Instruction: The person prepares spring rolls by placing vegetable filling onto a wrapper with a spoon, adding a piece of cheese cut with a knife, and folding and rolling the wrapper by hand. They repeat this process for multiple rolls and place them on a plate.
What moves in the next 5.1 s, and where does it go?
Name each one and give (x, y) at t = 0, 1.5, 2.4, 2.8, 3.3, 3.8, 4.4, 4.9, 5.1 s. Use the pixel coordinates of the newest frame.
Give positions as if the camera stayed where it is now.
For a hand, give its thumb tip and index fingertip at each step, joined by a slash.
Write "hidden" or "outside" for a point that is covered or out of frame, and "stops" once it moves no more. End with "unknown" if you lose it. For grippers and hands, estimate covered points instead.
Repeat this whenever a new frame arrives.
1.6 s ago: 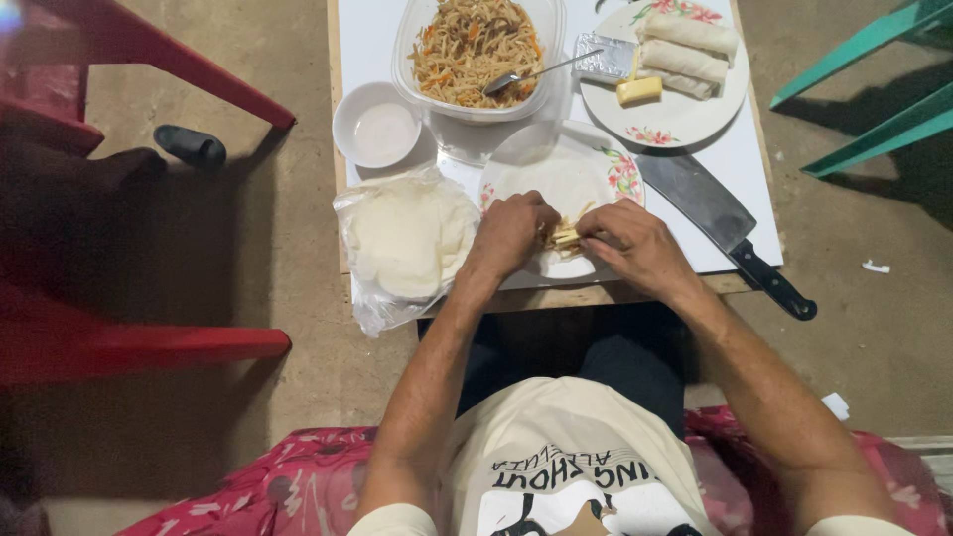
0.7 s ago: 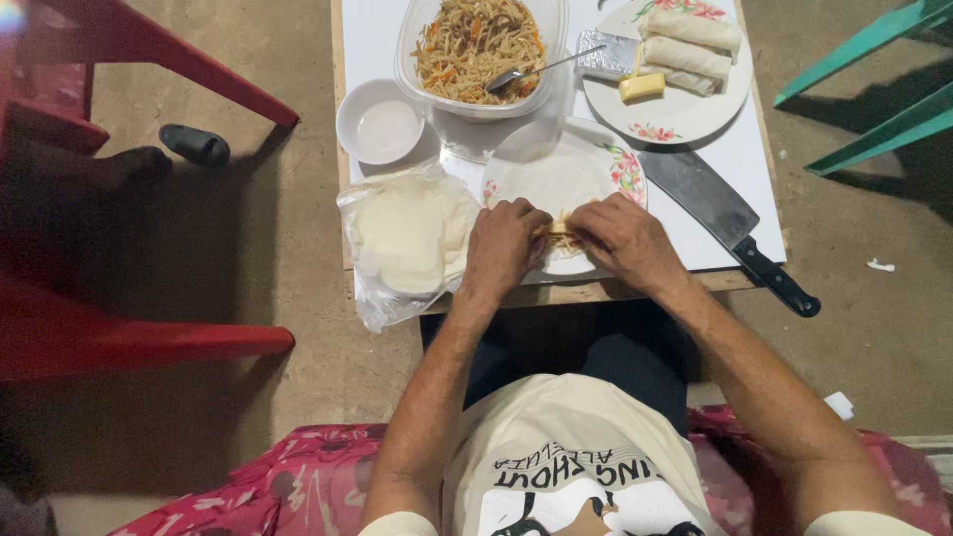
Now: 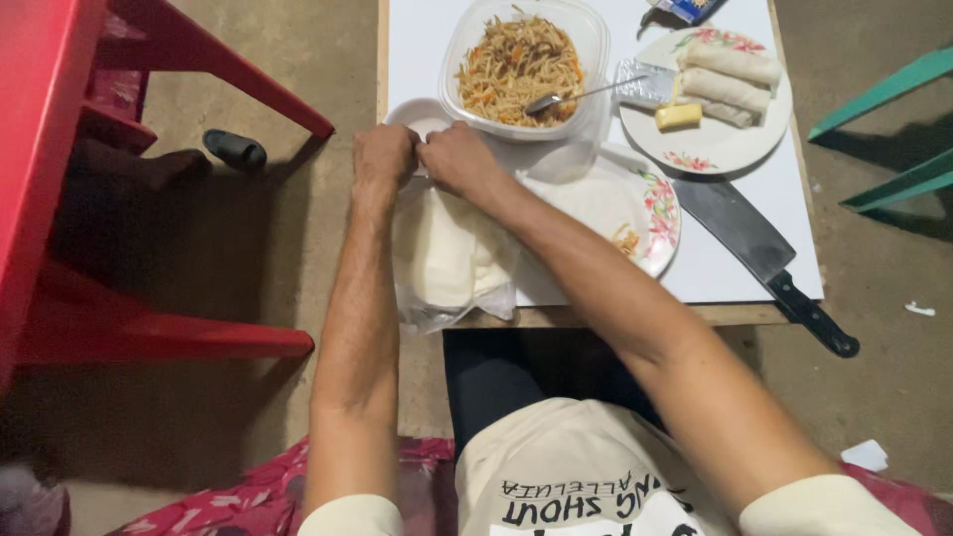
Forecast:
white spring roll wrapper with vegetable filling: (608, 213) (608, 213) (587, 233) (591, 225) (595, 225) (593, 227) (588, 229) stops
left hand: (411, 148)/(417, 143) (452, 195)/(449, 173) (535, 199)/(537, 194) (539, 195)/(546, 173) (535, 255)/(543, 243) (550, 250)/(545, 245) (555, 253)/(546, 250) (559, 252)/(548, 249) (551, 241)/(541, 243)
right hand: (432, 161)/(433, 161) (620, 165)/(621, 142) (621, 209)/(608, 184) (628, 215)/(617, 189) (643, 246)/(640, 227) (632, 244)/(632, 235) (583, 272)/(578, 238) (587, 266)/(580, 246) (583, 269)/(581, 246)

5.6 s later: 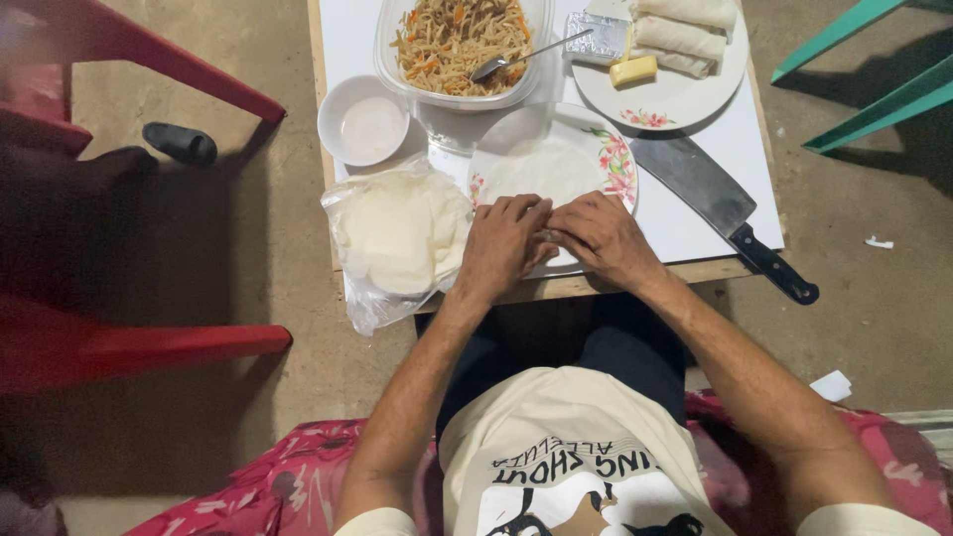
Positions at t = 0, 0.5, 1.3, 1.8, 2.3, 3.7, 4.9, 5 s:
left hand: (551, 251)/(548, 204) (550, 240)/(548, 217) (547, 241)/(542, 219) (537, 252)/(532, 200) (535, 247)/(534, 209) (537, 244)/(535, 223) (530, 241)/(534, 204) (532, 241)/(534, 203)
right hand: (553, 241)/(549, 224) (563, 243)/(558, 211) (577, 239)/(577, 203) (581, 245)/(584, 190) (580, 239)/(578, 183) (583, 188)/(565, 162) (574, 191)/(573, 181) (574, 190)/(575, 180)

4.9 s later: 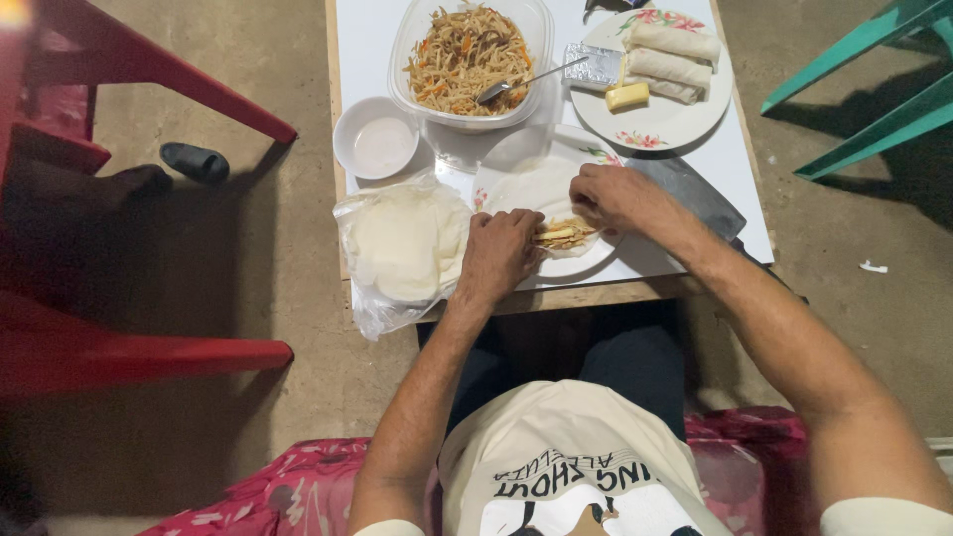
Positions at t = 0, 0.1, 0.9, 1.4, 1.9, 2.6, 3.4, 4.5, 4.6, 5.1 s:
left hand: (535, 253)/(540, 218) (537, 253)/(540, 217) (542, 253)/(539, 219) (543, 255)/(539, 221) (543, 236)/(540, 231) (541, 235)/(540, 218) (554, 233)/(551, 228) (564, 245)/(564, 222) (561, 234)/(564, 217) (550, 239)/(573, 221)
right hand: (579, 206)/(577, 197) (579, 206)/(579, 196) (568, 233)/(559, 217) (591, 236)/(582, 211) (567, 259)/(564, 223) (558, 252)/(551, 213) (563, 239)/(564, 228) (571, 243)/(570, 223) (573, 244)/(572, 224) (607, 235)/(613, 216)

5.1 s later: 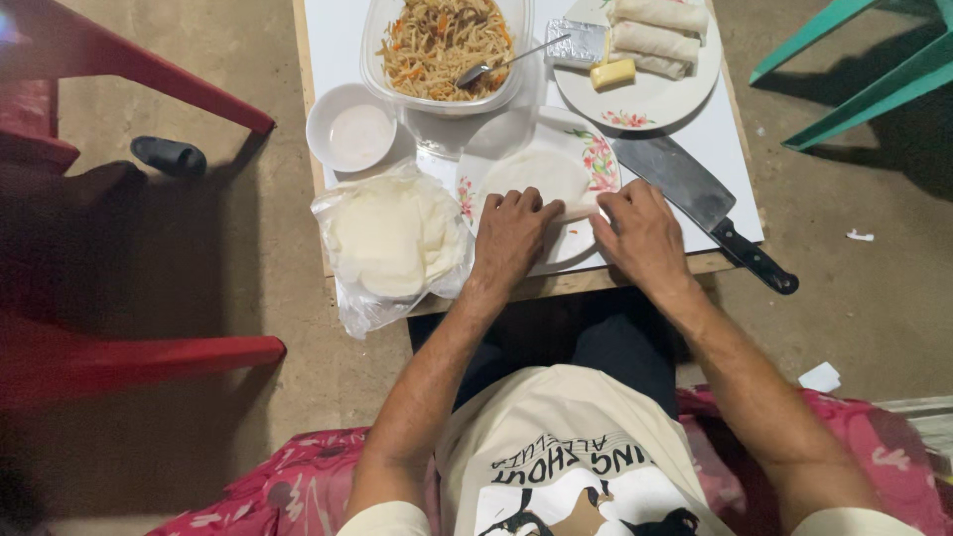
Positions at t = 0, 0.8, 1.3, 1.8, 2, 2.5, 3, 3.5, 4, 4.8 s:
white spring roll wrapper with vegetable filling: (549, 197) (548, 192) (549, 188) (532, 208) (530, 210) (530, 207) (530, 205) (538, 203) (532, 201) (529, 206)
left hand: (538, 228)/(560, 209) (543, 226)/(557, 205) (545, 220)/(565, 203) (463, 235)/(459, 217) (496, 236)/(483, 231) (505, 217)/(496, 223) (497, 218)/(478, 210) (531, 227)/(528, 202) (515, 217)/(506, 214) (502, 231)/(487, 240)
right hand: (595, 222)/(601, 202) (579, 203)/(593, 189) (572, 209)/(584, 191) (560, 232)/(554, 214) (555, 236)/(551, 216) (556, 230)/(553, 214) (557, 230)/(545, 208) (565, 231)/(549, 202) (548, 237)/(518, 205) (554, 239)/(525, 208)

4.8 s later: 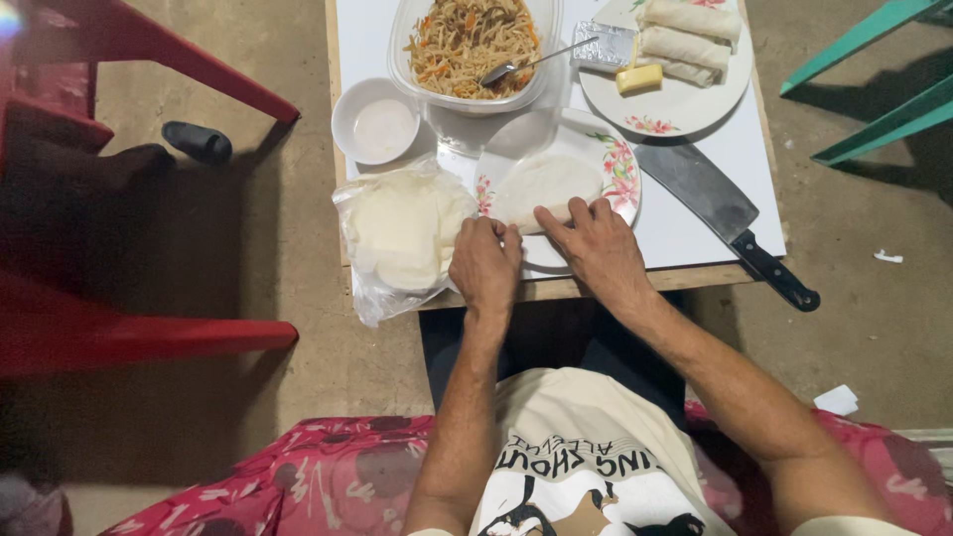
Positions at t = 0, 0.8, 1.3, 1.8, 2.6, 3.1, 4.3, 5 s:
left hand: (516, 226)/(500, 234) (517, 222)/(508, 208) (520, 232)/(517, 210) (520, 236)/(509, 206) (522, 234)/(507, 235) (531, 232)/(530, 223) (545, 240)/(544, 216) (542, 235)/(538, 215)
right hand: (568, 237)/(541, 204) (560, 237)/(542, 209) (558, 244)/(542, 220) (562, 247)/(539, 220) (568, 246)/(544, 221) (560, 249)/(542, 220) (576, 231)/(559, 214) (584, 244)/(575, 222)

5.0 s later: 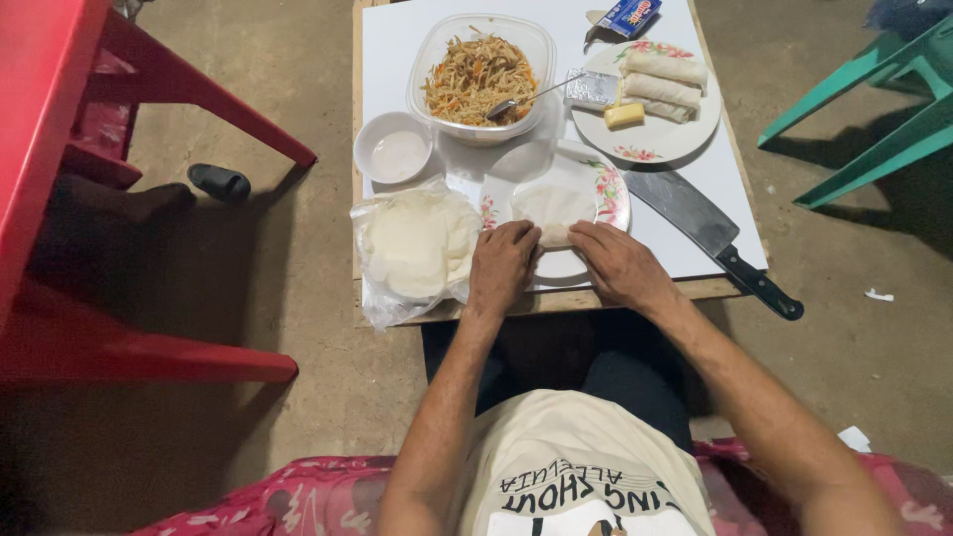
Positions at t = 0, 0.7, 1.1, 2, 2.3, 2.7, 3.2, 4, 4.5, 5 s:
left hand: (542, 248)/(538, 229) (538, 247)/(534, 233) (569, 250)/(548, 224) (562, 256)/(567, 220) (564, 251)/(565, 218) (564, 245)/(553, 221) (538, 249)/(543, 213) (535, 246)/(530, 229) (535, 246)/(529, 229) (544, 244)/(538, 224)
right hand: (581, 255)/(572, 234) (593, 247)/(593, 220) (593, 223)/(599, 214) (580, 232)/(581, 219) (575, 229)/(572, 211) (581, 231)/(581, 223) (572, 243)/(568, 225) (569, 247)/(560, 228) (567, 235)/(557, 226) (561, 239)/(555, 225)

